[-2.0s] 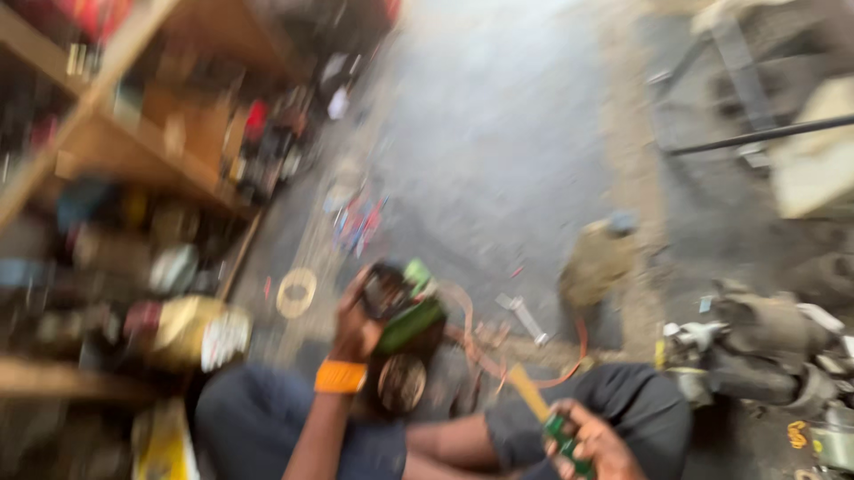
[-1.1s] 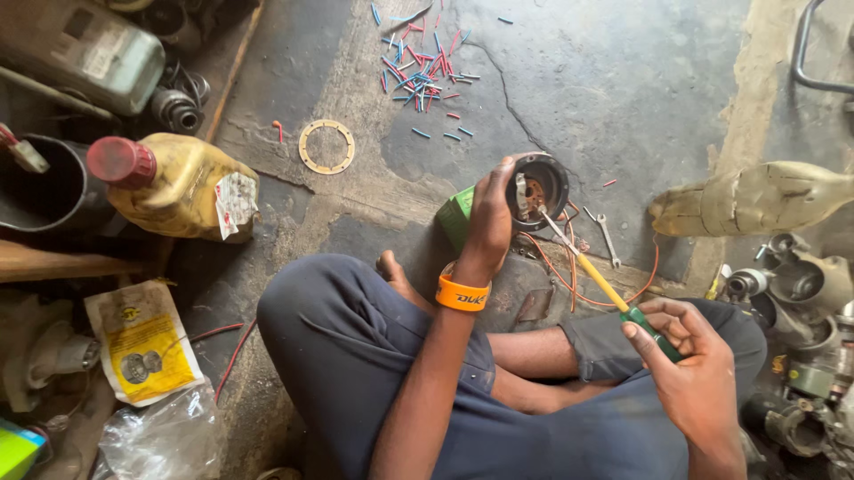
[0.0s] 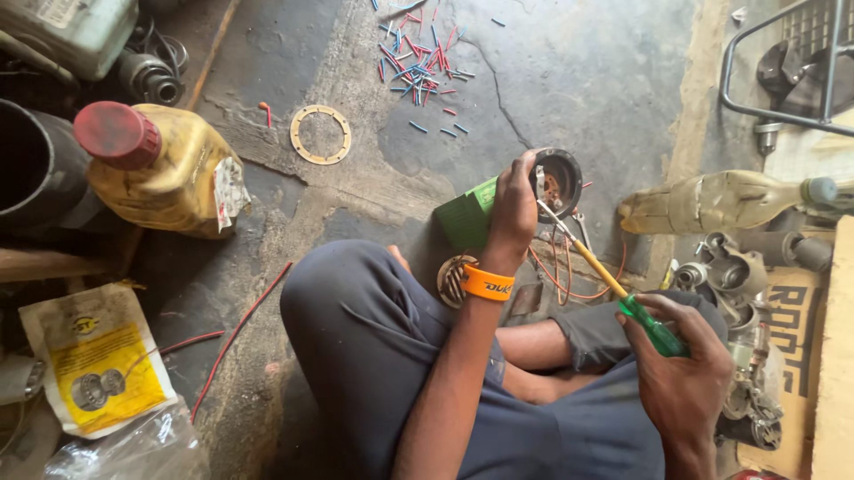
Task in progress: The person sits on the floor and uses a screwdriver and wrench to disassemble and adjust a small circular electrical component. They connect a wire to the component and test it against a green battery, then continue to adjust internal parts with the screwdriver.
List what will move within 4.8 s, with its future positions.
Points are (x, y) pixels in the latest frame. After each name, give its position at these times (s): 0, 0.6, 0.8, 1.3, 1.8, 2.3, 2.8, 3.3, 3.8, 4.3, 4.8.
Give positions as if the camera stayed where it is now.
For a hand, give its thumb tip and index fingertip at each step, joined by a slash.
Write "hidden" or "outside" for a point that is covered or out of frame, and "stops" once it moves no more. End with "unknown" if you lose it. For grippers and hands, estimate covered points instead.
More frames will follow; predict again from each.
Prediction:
round black horn housing: (552, 184) (552, 185) (550, 186) (548, 183) (552, 184) (562, 182) (574, 178) (566, 172) (550, 167) (543, 166) (561, 175)
green and yellow screwdriver: (614, 285) (615, 285) (614, 279) (604, 274) (576, 271) (579, 279) (611, 229) (556, 158) stops
small dark brown sandpaper piece: (526, 299) (526, 299) (526, 299) (526, 299) (526, 299) (526, 299) (526, 299) (526, 299) (515, 292) (503, 285) (575, 189)
left hand: (533, 175)/(542, 151) (528, 174)/(536, 149) (521, 166)/(540, 159) (524, 170)/(529, 152) (524, 156)/(545, 168) (536, 152)/(557, 159) (580, 182)/(583, 142) (569, 167)/(571, 138) (531, 137)/(543, 132) (522, 138)/(544, 132) (538, 143)/(572, 138)
right hand: (624, 316)/(642, 294) (631, 318)/(647, 300) (634, 313)/(648, 293) (624, 310)/(640, 295) (597, 310)/(604, 286) (606, 320)/(607, 298) (627, 255)/(631, 238) (600, 230)/(596, 222) (561, 289)/(555, 288) (516, 290)/(516, 275) (595, 215)/(602, 186)

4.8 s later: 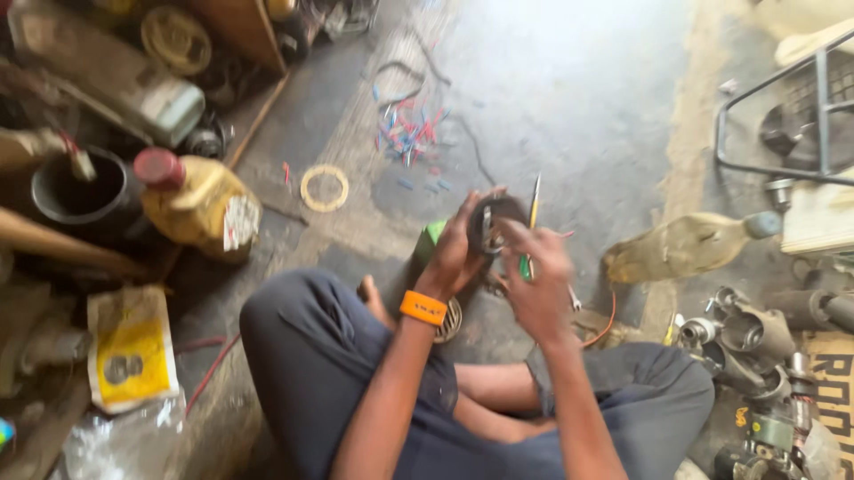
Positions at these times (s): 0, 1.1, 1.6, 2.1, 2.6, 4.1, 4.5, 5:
round black horn housing: (498, 225) (483, 220) (473, 255) (506, 273) (517, 275) (496, 287) (495, 297) (498, 296)
green and yellow screwdriver: (532, 220) (532, 220) (532, 220) (532, 220) (532, 220) (532, 220) (524, 224) (598, 362)
small dark brown sandpaper piece: (504, 236) (495, 273) (514, 318) (506, 334) (481, 325) stops
left hand: (472, 198)/(506, 195) (465, 186)/(497, 201) (467, 228)/(468, 220) (517, 258)/(510, 237) (534, 310)/(516, 239) (483, 257)/(517, 283) (489, 260)/(521, 292) (490, 262)/(526, 282)
right hand: (512, 256)/(513, 229) (519, 300)/(519, 291) (516, 311)/(507, 306) (511, 328)/(497, 317) (518, 313)/(510, 291) (526, 255)/(536, 240) (536, 245)/(535, 248) (615, 389)/(604, 363)

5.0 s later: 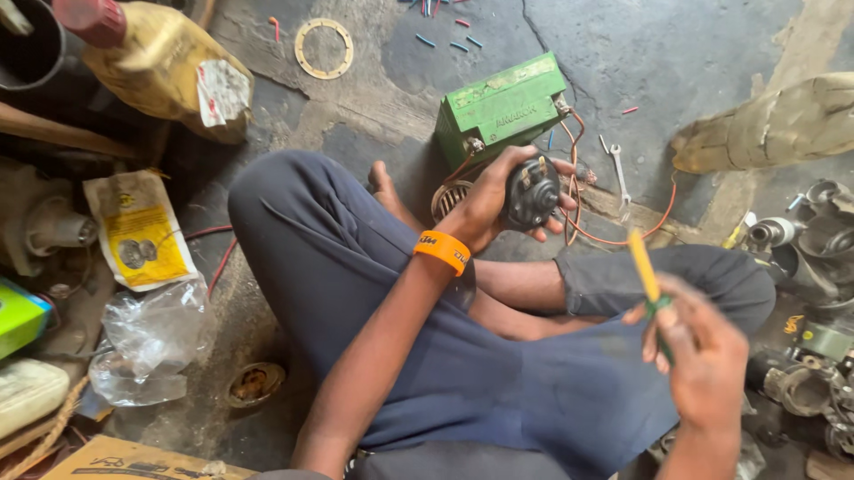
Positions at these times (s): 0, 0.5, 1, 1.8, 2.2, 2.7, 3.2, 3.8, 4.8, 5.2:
round black horn housing: (531, 192) (542, 204) (559, 223) (618, 253) (575, 207) (569, 183) (572, 186) (564, 193) (562, 204) (575, 215)
green and yellow screwdriver: (647, 277) (633, 308) (601, 219) (561, 171) (568, 224) (638, 272) (651, 275) (641, 285) (614, 298) (638, 308)
left hand: (524, 149)/(569, 175) (542, 148)/(560, 208) (573, 209)/(598, 184) (604, 280)/(645, 231) (598, 219)/(595, 204) (600, 212)/(589, 177) (598, 218)/(587, 184) (567, 217)/(573, 165) (557, 221)/(574, 183) (569, 232)/(589, 199)
right hand: (661, 309)/(653, 278) (646, 354)/(656, 324) (600, 262)/(607, 247) (592, 230)/(578, 218) (589, 235)/(583, 221) (665, 312)/(671, 280) (676, 318)/(688, 288) (671, 322)/(674, 288) (651, 326)/(619, 319) (666, 345)/(684, 322)

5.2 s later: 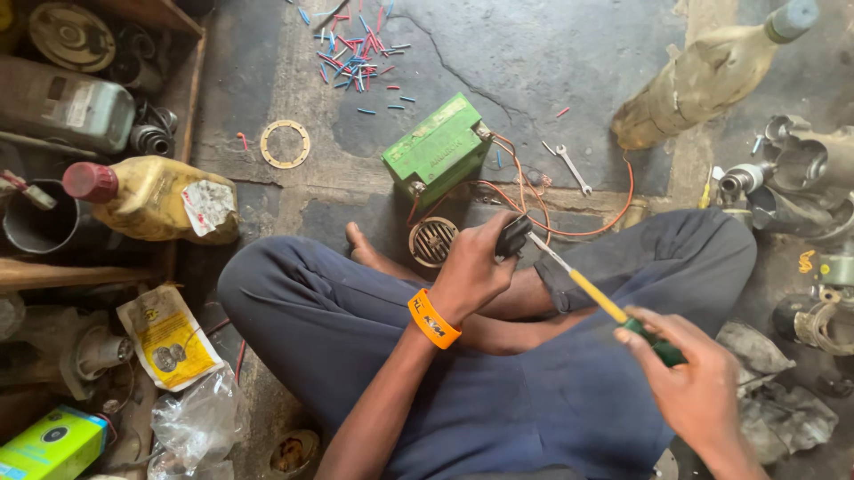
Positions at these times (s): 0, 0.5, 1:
right hand: (630, 338)/(639, 311) (626, 346)/(597, 331) (620, 346)/(621, 321)

